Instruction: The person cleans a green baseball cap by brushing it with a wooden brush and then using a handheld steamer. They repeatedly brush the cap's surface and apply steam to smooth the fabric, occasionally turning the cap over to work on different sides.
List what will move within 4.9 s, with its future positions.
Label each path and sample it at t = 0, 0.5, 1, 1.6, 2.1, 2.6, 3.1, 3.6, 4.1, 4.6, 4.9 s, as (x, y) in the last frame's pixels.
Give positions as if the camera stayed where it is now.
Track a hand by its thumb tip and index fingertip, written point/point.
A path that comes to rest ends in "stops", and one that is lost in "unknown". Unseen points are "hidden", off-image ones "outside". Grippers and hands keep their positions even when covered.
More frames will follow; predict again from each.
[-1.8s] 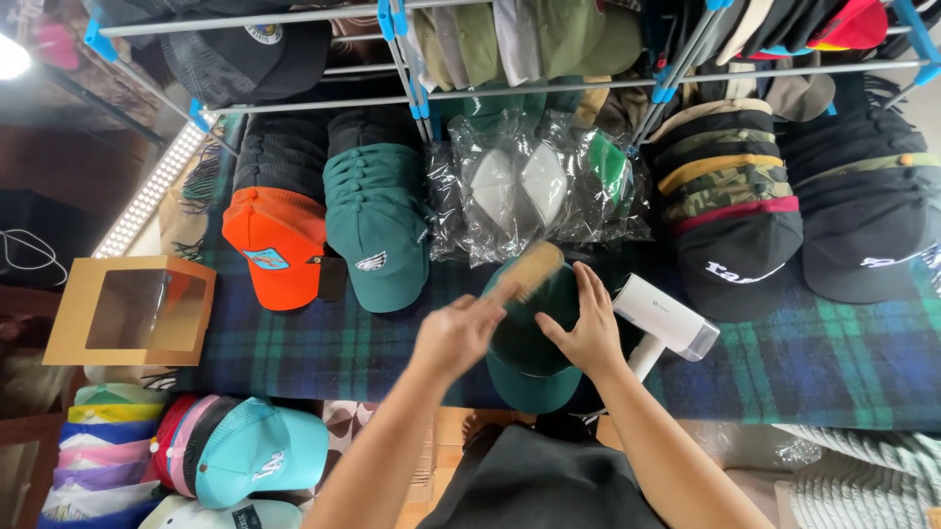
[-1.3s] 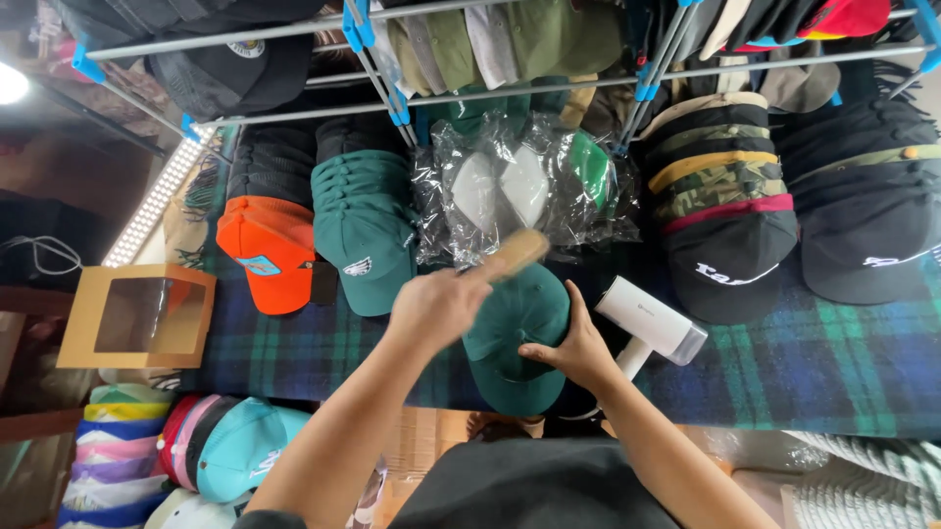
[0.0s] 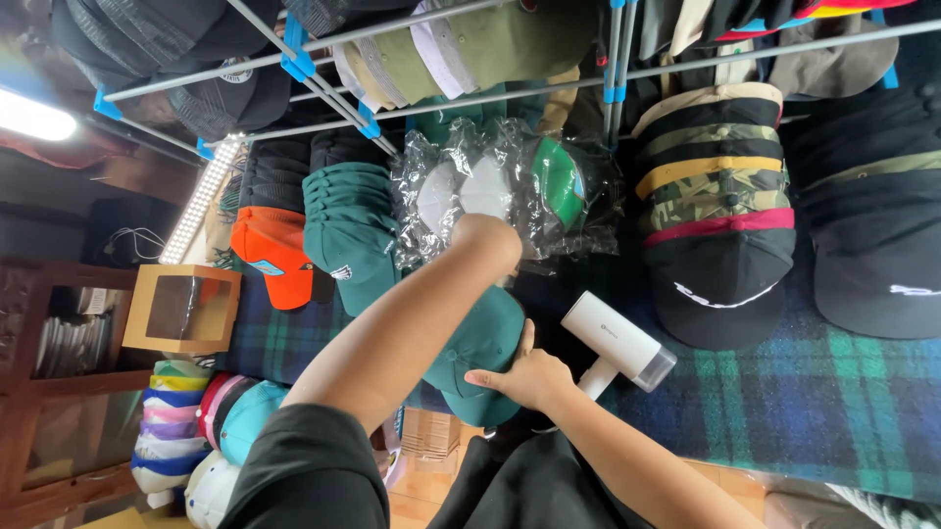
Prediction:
green baseball cap: (478, 353) (465, 349) (468, 352) (463, 354) (449, 348) (445, 353) (442, 352) (448, 352) stops
wooden brush: hidden (473, 260) (446, 284) (394, 315) (410, 292) (383, 308) (380, 339) (390, 374) (400, 377) (403, 385) (406, 396)
left hand: (491, 268)/(486, 264) (485, 295)/(486, 290) (424, 309)/(435, 301) (382, 351)/(385, 318) (400, 312)/(408, 289) (376, 339)/(381, 311) (383, 374)/(376, 348) (409, 403)/(393, 384) (415, 402)/(407, 383) (416, 407)/(407, 388) (426, 419)/(414, 401)
right hand: (461, 371)/(533, 323) (460, 371)/(532, 321) (462, 372)/(531, 321) (482, 358)/(517, 296) (461, 307)/(461, 281) (459, 309)/(456, 284) (461, 303)/(447, 284) (462, 298)/(438, 300) (424, 320)/(402, 311) stops

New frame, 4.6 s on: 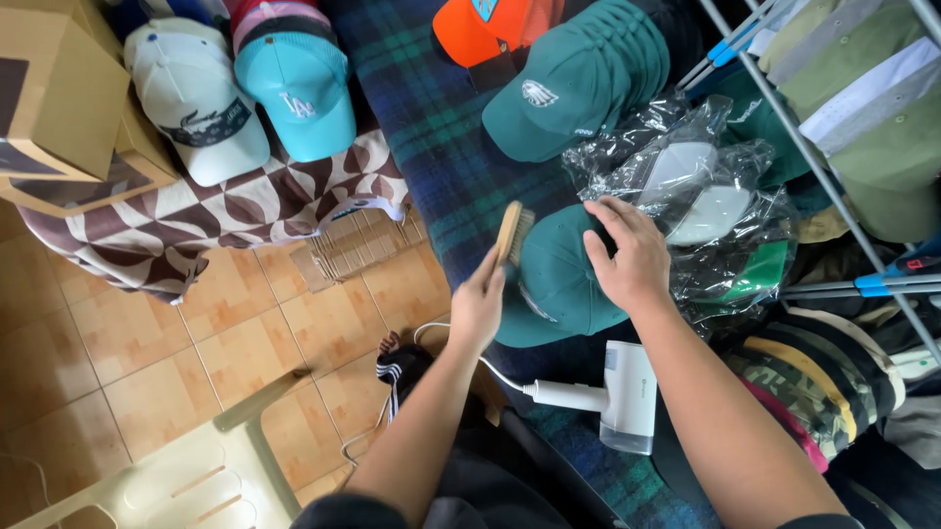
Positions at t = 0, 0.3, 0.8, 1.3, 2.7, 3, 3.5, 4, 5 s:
green baseball cap: (559, 275) (559, 275) (555, 274) (547, 275) (554, 271) (551, 265) (541, 265) (554, 269) (570, 271)
wooden brush: (509, 242) (502, 253) (493, 248) (565, 360) (514, 299) (539, 326) (562, 276) (528, 332) (571, 345)
left hand: (503, 270)/(500, 246) (501, 288)/(495, 261) (488, 278)/(484, 253) (538, 386)/(553, 365) (523, 339)/(501, 309) (544, 385)/(525, 342) (544, 325)/(554, 287) (479, 329)/(514, 338) (538, 345)/(564, 349)
right hand: (588, 232)/(589, 202) (591, 232)/(591, 202) (588, 230)/(588, 201) (590, 229)/(592, 200) (591, 228)/(592, 199) (593, 228)/(592, 201) (615, 225)/(605, 202) (611, 225)/(604, 203) (552, 380)/(566, 357)

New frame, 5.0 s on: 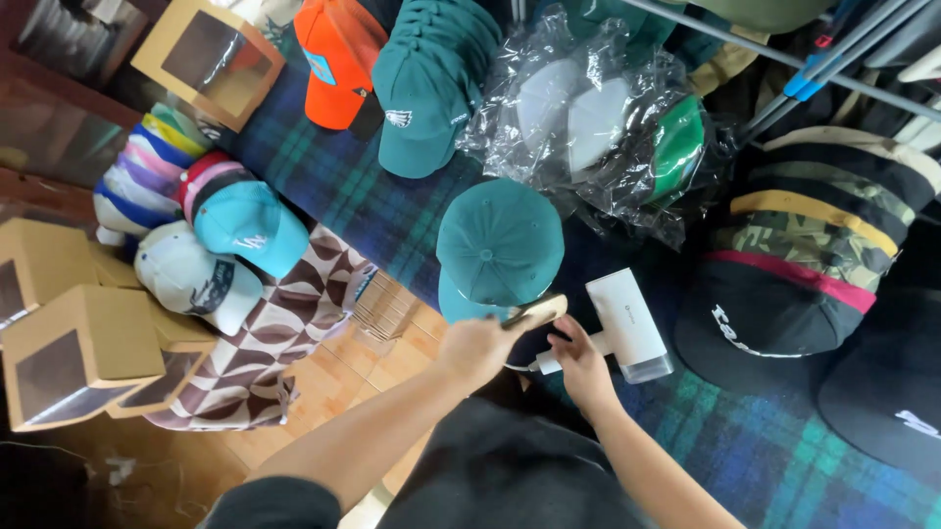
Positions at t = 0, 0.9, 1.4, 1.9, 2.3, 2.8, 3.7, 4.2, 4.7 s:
green baseball cap: (498, 253) (492, 265) (509, 276) (509, 266) (503, 257) (492, 258) stops
wooden brush: (535, 316) (568, 222) (455, 201) (477, 195) (436, 304) (483, 343) (383, 291) (453, 214) (449, 196)
white handheld steamer: (626, 326) (626, 326) (626, 326) (626, 326) (626, 326) (626, 326) (626, 326) (631, 336) (580, 310)
left hand: (506, 331)/(531, 322) (548, 196)/(554, 208) (407, 191)/(428, 186) (432, 200)/(448, 186) (414, 329)/(418, 311) (452, 380)/(466, 356) (372, 329)/(360, 306) (430, 230)/(434, 230) (441, 199)/(449, 177)
right hand: (558, 347)/(565, 318) (508, 326)/(516, 332) (512, 336)/(521, 339) (514, 332)/(525, 336) (517, 322)/(517, 333) (524, 319)/(501, 328) (599, 374)/(592, 363) (593, 353)/(596, 362) (528, 374)/(589, 365)

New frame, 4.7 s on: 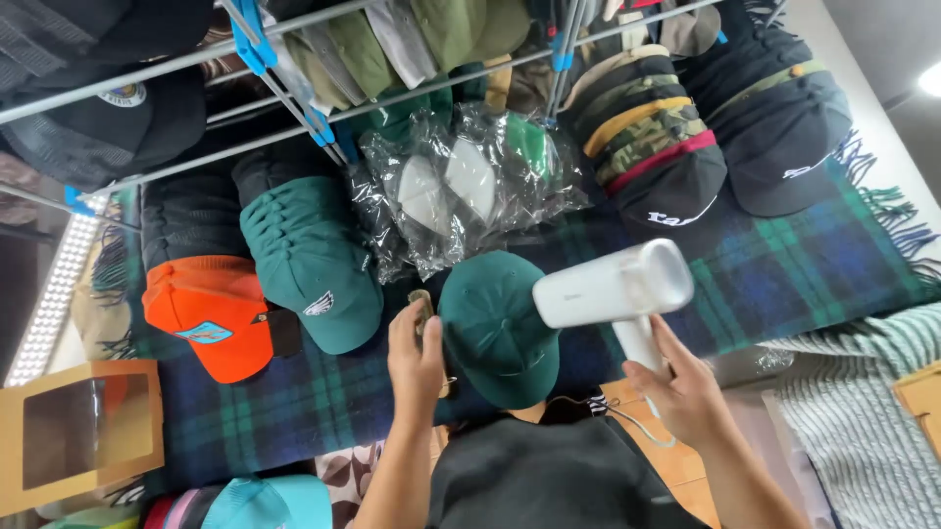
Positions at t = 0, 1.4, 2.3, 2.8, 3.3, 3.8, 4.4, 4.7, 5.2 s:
white handheld steamer: (613, 288) (514, 197) (582, 241) (555, 252) (607, 262) (616, 314) (600, 298) (574, 296) (555, 282)
left hand: (434, 320)/(421, 301) (479, 287)/(463, 264) (477, 287)/(462, 264) (469, 286)/(462, 262) (496, 298)/(496, 274) (495, 302)/(495, 274) (479, 301)/(488, 275) (483, 301)/(492, 274) (476, 302)/(470, 267)
right hand: (629, 364)/(651, 316) (565, 229)/(555, 188) (616, 269)/(611, 255) (591, 326)/(581, 278) (626, 324)/(635, 286) (618, 374)/(636, 344) (594, 377)/(630, 329) (580, 380)/(603, 331) (570, 369)/(587, 317)

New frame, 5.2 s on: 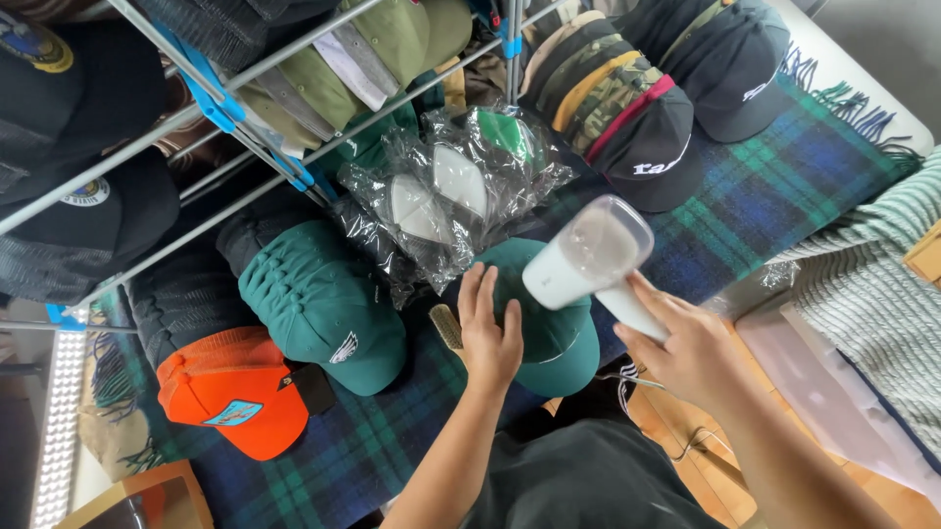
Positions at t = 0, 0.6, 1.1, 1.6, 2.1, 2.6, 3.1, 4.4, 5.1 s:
green baseball cap: (541, 320) (523, 323) (521, 324) (530, 337) (529, 319) (535, 310) (525, 317) (563, 288) (563, 297)
white handheld steamer: (590, 254) (483, 239) (405, 275) (401, 344) (470, 230) (637, 224) (634, 248) (641, 269) (599, 399)
left hand: (509, 299)/(493, 268) (532, 332)/(459, 317) (527, 370)/(476, 345) (534, 395)/(496, 361) (511, 376)/(494, 357) (509, 363)/(509, 358) (509, 369)/(505, 367) (533, 294)/(535, 281) (547, 290)/(530, 255)
right hand: (626, 335)/(628, 280) (541, 294)/(517, 237) (447, 281)/(420, 257) (431, 337)/(421, 320) (522, 274)/(503, 211) (680, 273)/(664, 248) (678, 285)/(659, 265) (674, 312)/(658, 294) (551, 448)/(549, 442)

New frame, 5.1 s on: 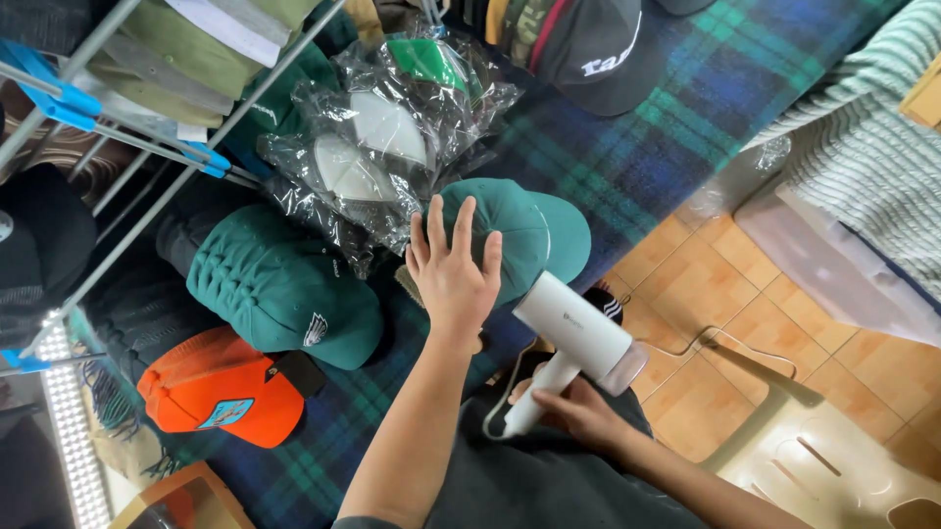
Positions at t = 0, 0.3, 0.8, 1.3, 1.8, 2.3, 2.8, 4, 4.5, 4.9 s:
green baseball cap: (515, 238) (512, 237) (517, 232) (508, 225) (510, 225) (512, 220) (513, 224) (502, 232) (485, 236) (490, 237)
white handheld steamer: (578, 334) (544, 360) (574, 338) (615, 248) (559, 151) (581, 159) (566, 146) (621, 287) (572, 202) (545, 170)
left hand: (494, 235)/(471, 200) (494, 234)/(470, 200) (494, 234)/(470, 200) (475, 221)/(458, 194) (454, 217)/(434, 200) (463, 213)/(440, 195) (461, 212)/(436, 195) (468, 224)/(439, 196) (461, 223)/(430, 196) (450, 224)/(423, 201)
right hand: (535, 392)/(535, 385) (486, 412)/(482, 403) (530, 399)/(532, 376) (605, 328)/(593, 297) (615, 192)/(587, 196) (641, 198)/(624, 196) (616, 196)/(596, 187) (621, 365)/(624, 359) (586, 293)/(611, 263) (572, 257)/(582, 203)

